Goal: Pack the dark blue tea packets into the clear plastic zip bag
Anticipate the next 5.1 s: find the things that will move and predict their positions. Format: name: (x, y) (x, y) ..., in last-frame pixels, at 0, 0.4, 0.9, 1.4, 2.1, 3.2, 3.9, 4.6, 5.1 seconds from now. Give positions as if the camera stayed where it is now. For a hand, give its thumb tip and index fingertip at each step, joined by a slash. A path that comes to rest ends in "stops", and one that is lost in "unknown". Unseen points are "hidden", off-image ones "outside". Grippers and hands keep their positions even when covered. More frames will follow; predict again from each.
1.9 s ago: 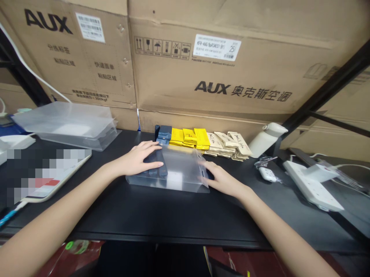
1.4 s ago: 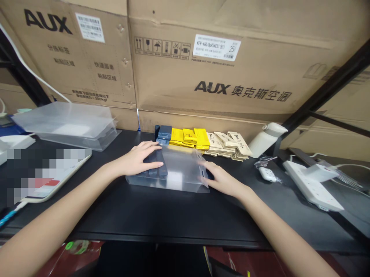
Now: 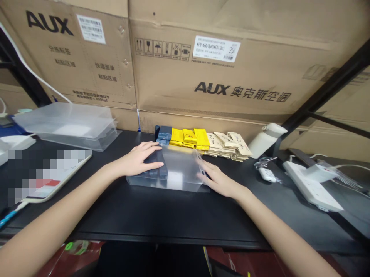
clear plastic zip bag: (169, 169) (169, 169) (169, 170) (169, 169) (169, 170) (169, 170) (171, 171) (190, 180) (195, 183)
right hand: (198, 176)/(194, 157) (199, 175)/(195, 156) (200, 175)/(195, 159) (200, 175)/(194, 160) (201, 176)/(195, 162) (201, 176)/(194, 162) (194, 179)/(194, 151) (197, 166)/(193, 174) unknown

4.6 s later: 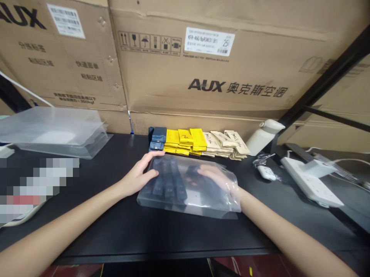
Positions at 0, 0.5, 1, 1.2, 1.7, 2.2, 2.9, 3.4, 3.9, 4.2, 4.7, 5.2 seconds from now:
clear plastic zip bag: (188, 185) (193, 189) (200, 196) (200, 196) (192, 188) (191, 184) (190, 185) (190, 185) (187, 187) stops
dark blue tea packet: (160, 132) (160, 132) (160, 132) (160, 132) (160, 132) (158, 132) (142, 137) (122, 132) (182, 184) (181, 180) (183, 181) (185, 182)
left hand: (156, 171)/(165, 155) (163, 178)/(171, 167) (169, 190)/(177, 173) (170, 194)/(178, 170) (163, 186)/(169, 160) (149, 150)/(149, 142) (148, 148)/(143, 139) (117, 138)/(111, 131) (166, 172)/(165, 167) (165, 171)/(162, 169) (166, 171)/(163, 174) (166, 175)/(166, 170)

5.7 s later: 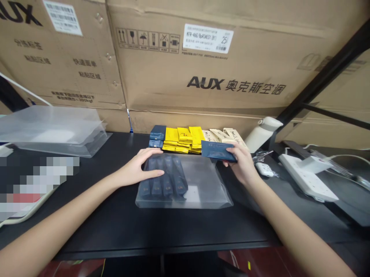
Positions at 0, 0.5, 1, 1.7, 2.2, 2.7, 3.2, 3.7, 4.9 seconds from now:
clear plastic zip bag: (182, 181) (165, 176) (166, 176) (169, 175) (172, 175) (173, 176) (175, 177) stops
dark blue tea packet: (219, 151) (215, 168) (215, 167) (214, 164) (201, 163) (196, 170) (192, 163) (191, 164) (188, 174)
left hand: (163, 172)/(164, 154) (146, 167)/(150, 151) (146, 167)/(150, 150) (146, 167)/(150, 150) (151, 167)/(152, 151) (151, 168)/(153, 152) (154, 170)/(154, 153) stops
right hand: (225, 149)/(224, 146) (219, 160)/(217, 159) (220, 158)/(219, 157) (215, 155)/(212, 152) (203, 165)/(207, 157) (206, 166)/(195, 165) (207, 164)/(204, 155) (205, 161)/(200, 152) (200, 179)/(193, 166)

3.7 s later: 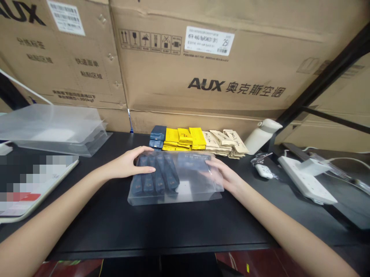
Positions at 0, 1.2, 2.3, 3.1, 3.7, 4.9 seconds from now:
dark blue tea packet: (191, 165) (188, 175) (178, 175) stops
right hand: (205, 162)/(200, 152) (200, 180)/(193, 167) (201, 184)/(190, 171) (198, 179)/(188, 171) (197, 181)/(188, 174) (196, 181)/(188, 174)

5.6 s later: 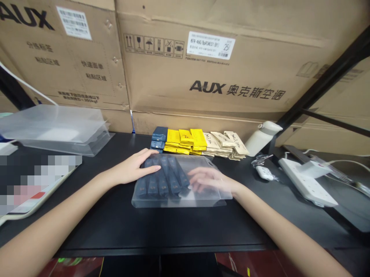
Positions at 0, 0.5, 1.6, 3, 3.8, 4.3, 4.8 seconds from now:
clear plastic zip bag: (180, 182) (181, 182) (182, 181) (183, 182) (195, 195) stops
dark blue tea packet: (180, 175) (181, 176) (181, 176) (182, 178) (194, 190) (196, 194) (190, 193)
left hand: (160, 167)/(161, 155) (160, 166)/(160, 155) (160, 165)/(161, 155) (160, 166)/(161, 156) (169, 185)/(173, 164) stops
right hand: (197, 181)/(188, 176) (196, 181)/(189, 176) (195, 180)/(189, 176) (203, 186)/(189, 176) (193, 188)/(184, 167) (196, 185)/(188, 175) (193, 203)/(183, 174)

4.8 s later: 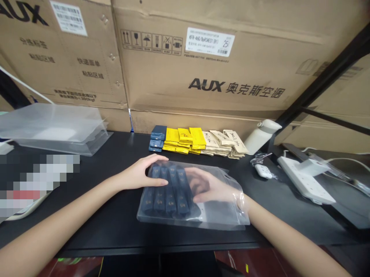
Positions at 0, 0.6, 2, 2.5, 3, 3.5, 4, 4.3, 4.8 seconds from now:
clear plastic zip bag: (191, 195) (188, 188) (187, 188) (192, 187) (190, 187) (175, 176) (171, 175) (172, 177) (176, 177)
dark blue tea packet: (188, 192) (187, 185) (195, 185) (195, 185) (195, 185) (173, 174) (168, 173) (170, 175) (174, 174)
dark blue tea packet: (160, 130) (160, 130) (155, 122) (181, 163) (190, 168) (237, 156) (231, 188) (222, 189) (230, 185)
left hand: (166, 182)/(169, 162) (153, 154)/(155, 149) (149, 129)/(142, 133) (173, 172)/(175, 155) (181, 177)/(178, 167) (169, 178)/(166, 147) (165, 177)/(166, 151) (167, 180)/(169, 153) (169, 178)/(168, 153)
right hand: (192, 202)/(182, 173) (191, 179)/(186, 175) (190, 180)/(185, 175) (205, 171)/(200, 172) (208, 167)/(206, 155) (228, 143)/(227, 143) (217, 183)/(213, 181) (203, 177)/(199, 176) (210, 166)/(197, 170)

